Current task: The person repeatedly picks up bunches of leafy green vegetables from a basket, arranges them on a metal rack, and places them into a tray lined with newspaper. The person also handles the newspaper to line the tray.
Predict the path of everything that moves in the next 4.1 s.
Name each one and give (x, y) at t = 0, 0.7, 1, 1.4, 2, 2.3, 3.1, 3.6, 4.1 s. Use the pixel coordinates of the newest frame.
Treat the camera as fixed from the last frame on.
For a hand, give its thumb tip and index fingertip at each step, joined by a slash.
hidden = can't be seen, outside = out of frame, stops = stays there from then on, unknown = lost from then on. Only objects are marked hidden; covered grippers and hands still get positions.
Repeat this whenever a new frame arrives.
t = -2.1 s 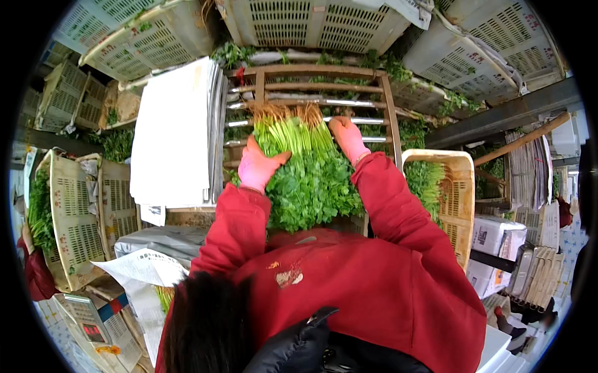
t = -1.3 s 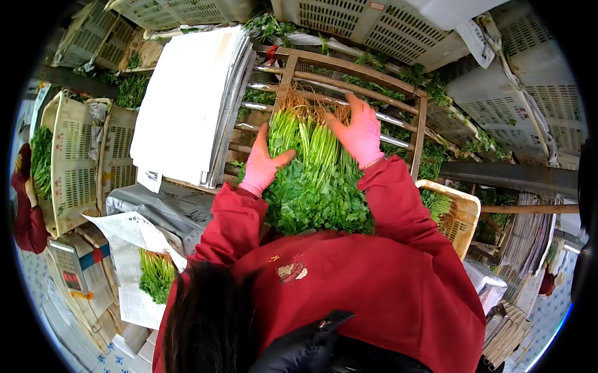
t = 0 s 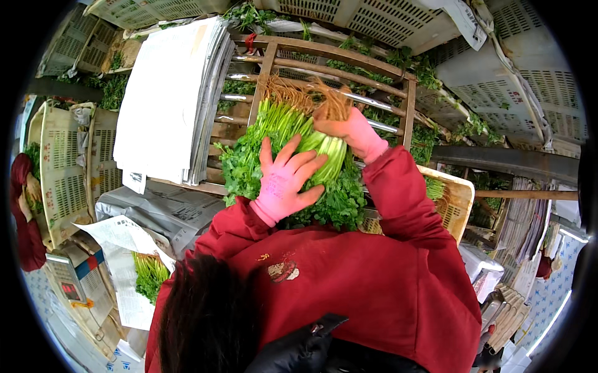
bunch of cilantro with roots: (327, 168) (327, 171) (322, 178) (387, 201) (473, 131) (460, 75) (409, 67) (334, 163) (335, 164)
bunch of cilantro with roots: (259, 149) (264, 137) (262, 136) (255, 132) (259, 136) (242, 138) stops
left hand: (317, 186)/(322, 156) (300, 146)/(314, 124) (300, 128)/(299, 112) (291, 143)/(299, 123) (293, 182)/(283, 174) (289, 189)/(284, 179) (293, 129)/(297, 116) (334, 156)/(312, 117) (319, 153)/(296, 131)
right hand: (320, 125)/(313, 116) (324, 121)/(324, 118) (335, 137)/(336, 138) (442, 187)/(444, 178) (535, 128)/(531, 123) (435, 144)/(440, 140) (449, 85)/(457, 71) (360, 88)/(366, 93) (375, 155)/(383, 150)

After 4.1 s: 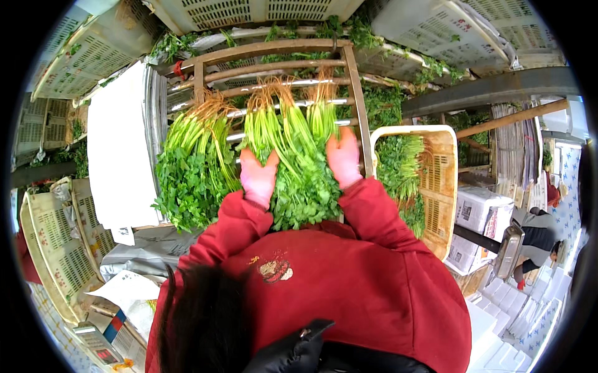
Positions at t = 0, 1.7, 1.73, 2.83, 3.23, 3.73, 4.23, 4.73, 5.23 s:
bunch of cilantro with roots: (296, 157) (301, 142) (301, 142) (296, 152) (287, 155) (288, 149) stops
left hand: (275, 151)/(247, 139) (334, 164)/(336, 143) (333, 165)/(336, 144) (277, 168)/(265, 144) (280, 167)/(252, 142) (325, 173)/(326, 150) (323, 174)/(327, 153) (300, 162)/(303, 144) (300, 150)/(302, 136)
right hand: (331, 134)/(338, 126) (350, 99)/(357, 93) (354, 97)/(360, 93) (301, 90)/(304, 92) (278, 113)/(281, 92) (304, 93)/(305, 93) (290, 100)/(294, 91) (291, 115)/(292, 111) (269, 101)/(266, 88)

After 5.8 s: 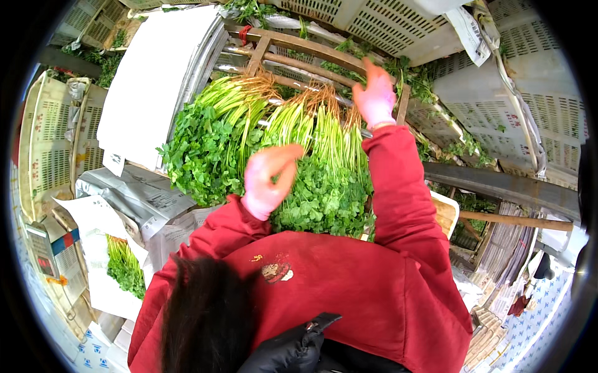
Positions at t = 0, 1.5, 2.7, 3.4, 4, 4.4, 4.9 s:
bunch of cilantro with roots: (320, 163) (325, 170) (335, 163) (114, 313) (122, 278) (137, 254) (127, 269)
left hand: (291, 163)/(299, 151) (310, 183)/(312, 154) (353, 164)/(318, 133) (145, 299)/(123, 272) (158, 269)/(128, 249) (167, 268)/(142, 254) (146, 271)/(125, 262)
right hand: (349, 82)/(352, 70) (342, 149)/(355, 133) (355, 150)/(349, 135) (148, 259)/(117, 208) (118, 265)/(111, 253) (164, 257)/(165, 251) (135, 261)/(136, 252)

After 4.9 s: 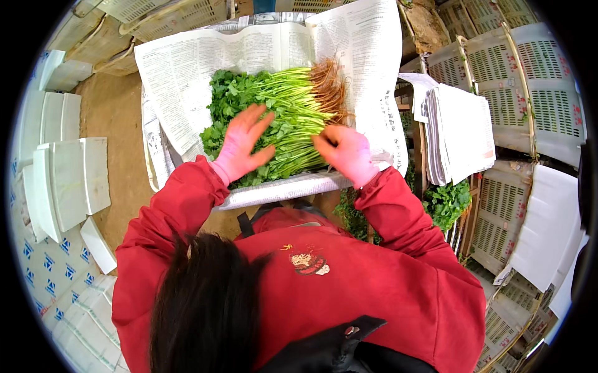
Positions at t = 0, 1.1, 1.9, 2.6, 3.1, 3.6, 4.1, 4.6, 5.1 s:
newspaper sheet: (464, 131) (464, 131) (464, 131) (470, 125) (412, 152) (297, 148) (362, 97) (267, 99) (300, 101)
left hand: (273, 154)/(271, 114) (286, 150)/(279, 107) (342, 116)/(378, 97) (512, 327)/(533, 327) (409, 179)/(385, 132) (190, 152)/(161, 127) (297, 148)/(291, 124) (127, 176)/(121, 140) (248, 161)/(248, 135)
right hand: (310, 146)/(318, 141) (388, 95)/(380, 90) (436, 121)/(432, 109) (456, 109)/(452, 108) (495, 139)/(454, 104) (377, 168)/(362, 157) (438, 139)/(384, 105) (366, 90)/(386, 77) (333, 155)/(345, 122)

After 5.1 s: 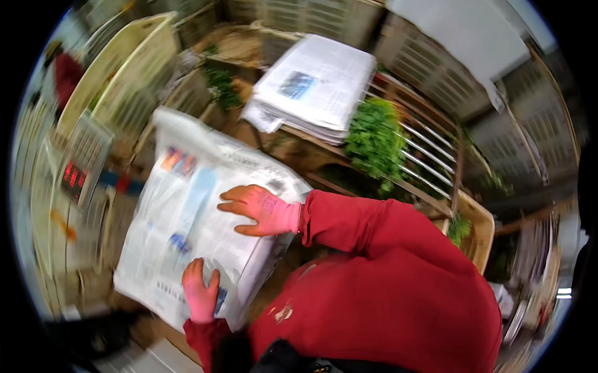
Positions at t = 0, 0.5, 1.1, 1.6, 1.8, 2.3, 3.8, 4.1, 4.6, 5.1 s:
bunch of cilantro with roots: (376, 138) (385, 133) (414, 142) (409, 150) (405, 144) (424, 129) (435, 94) (434, 132) (437, 130) (440, 133)
newspaper sheet: (201, 219) (291, 124) stops
left hand: (219, 274)/(205, 260) (359, 150)/(358, 135) (405, 150)/(398, 146) (390, 138)/(376, 113) (391, 139)/(378, 113) (410, 151)/(403, 117) (431, 170)/(431, 160) (413, 149)/(400, 139) (395, 133)/(374, 115) (410, 148)/(415, 140)
right hand: (243, 226)/(225, 205) (400, 144)/(404, 146) (426, 150)/(429, 147) (428, 146)/(432, 143) (414, 134)/(417, 134) (416, 117)/(406, 107) (443, 140)/(447, 128) (431, 177)/(415, 177) (434, 167)/(450, 156) (447, 164)/(449, 166)

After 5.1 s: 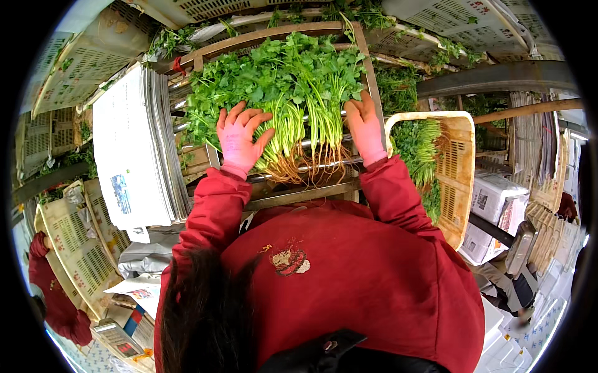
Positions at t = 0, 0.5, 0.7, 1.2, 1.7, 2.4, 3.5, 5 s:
bunch of cilantro with roots: (285, 104) (260, 112) (260, 112) (260, 112) (256, 108) (260, 112) (137, 323) hidden
left hand: (272, 130)/(269, 116) (234, 135)/(249, 118) (243, 112)/(261, 95) (274, 92)/(294, 78) (240, 91)/(258, 70) (249, 123)/(215, 102) (153, 282)/(130, 289) (230, 281)/(204, 255)
right hand: (348, 106)/(361, 93) (321, 115)/(334, 94) (303, 147)/(304, 132) (309, 118)/(312, 105) (277, 135)/(294, 116) (298, 137)/(282, 108) (144, 263)/(119, 245) (316, 248)/(313, 228)

